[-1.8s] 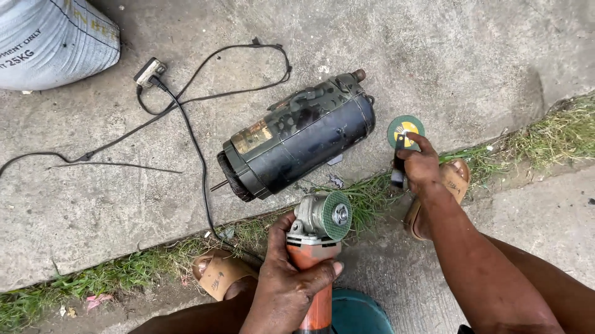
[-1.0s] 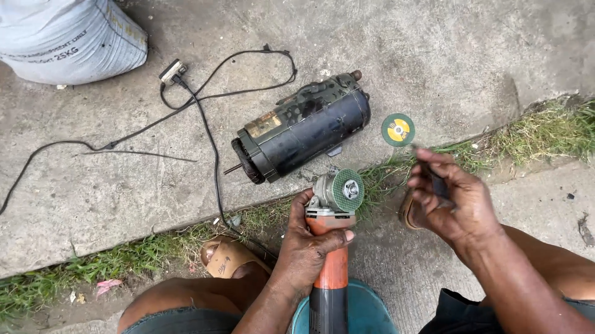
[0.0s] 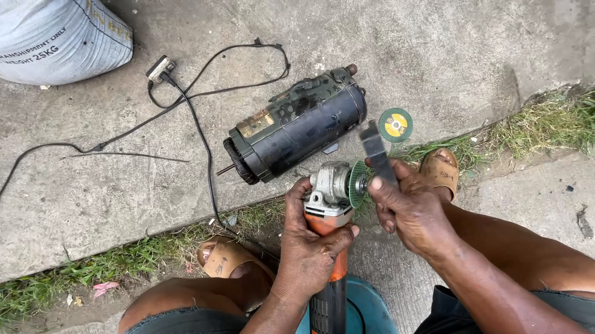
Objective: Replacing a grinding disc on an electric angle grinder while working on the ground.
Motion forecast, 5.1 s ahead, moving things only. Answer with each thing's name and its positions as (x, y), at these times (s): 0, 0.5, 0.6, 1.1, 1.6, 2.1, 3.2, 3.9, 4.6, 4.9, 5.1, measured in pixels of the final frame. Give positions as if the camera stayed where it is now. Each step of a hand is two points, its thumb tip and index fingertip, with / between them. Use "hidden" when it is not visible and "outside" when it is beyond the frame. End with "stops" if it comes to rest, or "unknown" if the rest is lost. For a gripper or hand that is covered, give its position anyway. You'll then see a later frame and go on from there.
orange and black angle grinder: (329, 239) (325, 238) (327, 238) (325, 235) (325, 235) (325, 234) (337, 257) (336, 227) (364, 170) (365, 168) (363, 165)
flat black pin spanner: (379, 161) (370, 164) (371, 161) (397, 148) (374, 187) (378, 216) (380, 208) (377, 188) (375, 178) (380, 169) (383, 163)
small worn green disc: (358, 185) (352, 182) (356, 181) (344, 174) (347, 174) (340, 172) (361, 194) (342, 176) (381, 137) stops
silver lock nut: (362, 185) (356, 182) (361, 182) (349, 174) (351, 173) (345, 171) (365, 193) (346, 175) hidden hidden hidden
left hand: (355, 228)/(317, 182) (349, 225)/(313, 181) (351, 225)/(316, 179) (346, 222)/(307, 178) (348, 221)/(310, 177) (347, 221)/(306, 175) (362, 245)/(323, 193) (353, 210)/(321, 183) (372, 160)/(355, 136) (376, 153)/(361, 127) (372, 150)/(357, 127)
right hand: (372, 185)/(369, 169) (353, 202)/(361, 170) (351, 197)/(354, 178) (391, 165)/(382, 155) (375, 200)/(368, 176) (387, 202)/(365, 212) (379, 216)/(370, 230) (377, 193)/(370, 205) (365, 174)/(358, 181) (362, 180)/(356, 184) (359, 179)/(354, 182)

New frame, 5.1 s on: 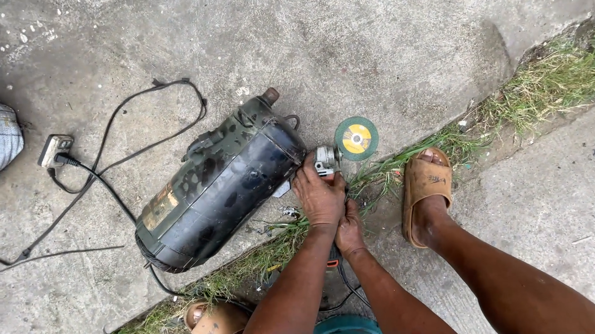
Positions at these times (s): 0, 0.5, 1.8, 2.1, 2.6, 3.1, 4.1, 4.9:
flat black pin spanner: (354, 186) (359, 167) (374, 164) (364, 191) (360, 189) (346, 171) (352, 164) (350, 174)
left hand: (337, 177)/(310, 155) (339, 175)/(309, 154) (336, 178)/(313, 158) (334, 178)/(308, 158) (334, 176)/(311, 157) (335, 174)/(317, 155) (341, 174)/(327, 156) (335, 179)/(319, 159)
right hand: (335, 204)/(332, 207) (350, 149)/(352, 166) (364, 143)/(361, 145) (365, 178)/(354, 174) (358, 175)/(351, 168) (350, 170)/(346, 163) (350, 167)/(346, 163) (348, 182)/(349, 160)

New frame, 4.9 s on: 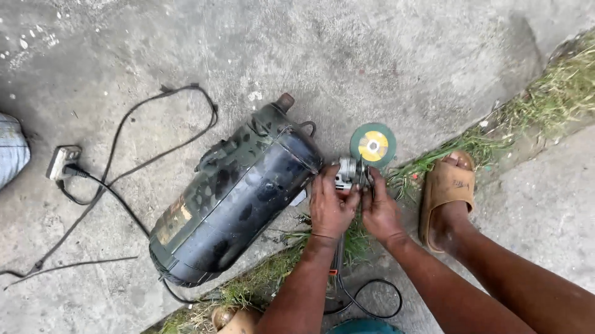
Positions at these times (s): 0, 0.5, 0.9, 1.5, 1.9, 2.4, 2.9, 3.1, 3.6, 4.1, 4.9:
orange and black angle grinder: (340, 202) (341, 210) (351, 236) outside outside outside outside outside outside outside outside
flat black pin spanner: (371, 183) (409, 131) (412, 137) stops
small worn green disc: (361, 173) (365, 167) (380, 180) outside outside outside outside outside outside outside outside
left hand: (353, 187)/(336, 166) (354, 215)/(320, 192) (369, 245)/(340, 208) outside outside outside outside outside outside outside outside
right hand: (367, 189)/(368, 166) (394, 146)/(410, 130) (387, 170)/(384, 181) outside outside outside outside outside outside outside outside

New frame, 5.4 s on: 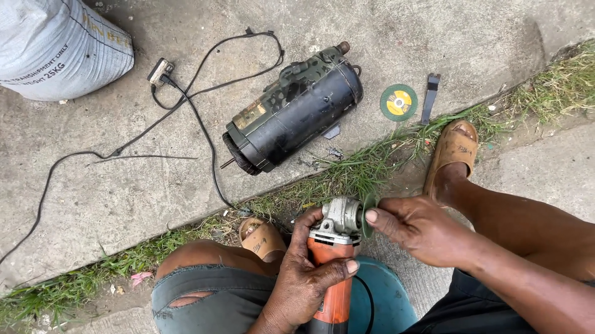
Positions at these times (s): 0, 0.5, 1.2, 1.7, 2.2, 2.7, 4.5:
orange and black angle grinder: (330, 267) (332, 265) (330, 266) (330, 265) (326, 264) (330, 264) (286, 232)
small worn green disc: (367, 215) (367, 212) (361, 215) (362, 213) (353, 213) (358, 212) (354, 117)
left hand: (352, 261)/(327, 213) (353, 262)/(322, 211) (346, 263)/(352, 242) (348, 258)/(353, 237) (347, 262)/(342, 232) (352, 263)/(343, 232) (322, 227)/(329, 204)
right hand: (373, 217)/(384, 232) (378, 236)/(376, 217) (376, 226)/(386, 222) (367, 230)/(379, 218) (371, 233)/(369, 202) (364, 219)/(376, 212) (397, 122)/(402, 107)

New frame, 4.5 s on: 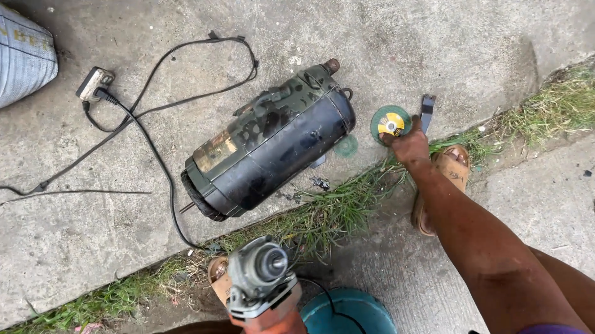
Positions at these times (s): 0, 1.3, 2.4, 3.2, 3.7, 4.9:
orange and black angle grinder: (271, 315) (361, 332) (363, 319) (365, 322) (366, 328) (356, 316)
large green disc with yellow label: (390, 125) (385, 266) (383, 241) (392, 245) (401, 253) (389, 241)
left hand: (318, 312)/(323, 268) outside/(374, 306) outside/(373, 293) outside/(372, 295) outside/(381, 307) outside/(370, 291)
right hand: (387, 143)/(391, 126) outside/(414, 332) (444, 274)/(428, 258) (414, 298)/(408, 276) (413, 267)/(450, 264) (413, 287)/(417, 258)

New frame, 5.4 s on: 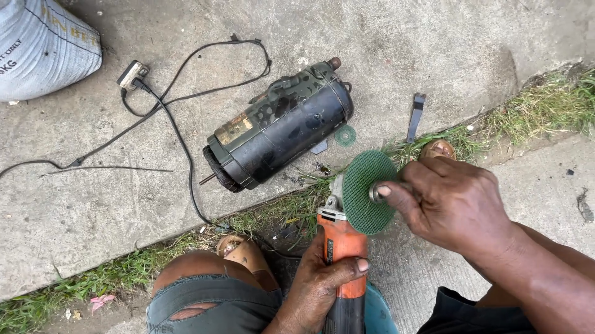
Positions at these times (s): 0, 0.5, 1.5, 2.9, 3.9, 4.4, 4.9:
orange and black angle grinder: (346, 252) (345, 254) (350, 264) (348, 271) (352, 271) (353, 273) (351, 269)
large green disc with yellow label: (371, 192) (373, 193) (375, 202) (363, 206) (374, 207) (389, 217) (386, 208)
silver lock nut: (377, 192) (380, 194) (380, 204) (367, 206) (379, 207) (392, 215) (396, 210)
left hand: (365, 262)/(356, 236) (365, 262)/(357, 234) (365, 275)/(367, 219) (355, 281)/(369, 244) (366, 283)/(352, 222) (374, 279)/(347, 243) (378, 272)/(338, 215)
right hand: (381, 193)/(409, 189) (384, 207)/(391, 186) (401, 250)/(378, 228) (389, 255)/(385, 224) (402, 263)/(406, 203) (390, 255)/(397, 201) (394, 236)/(394, 193)

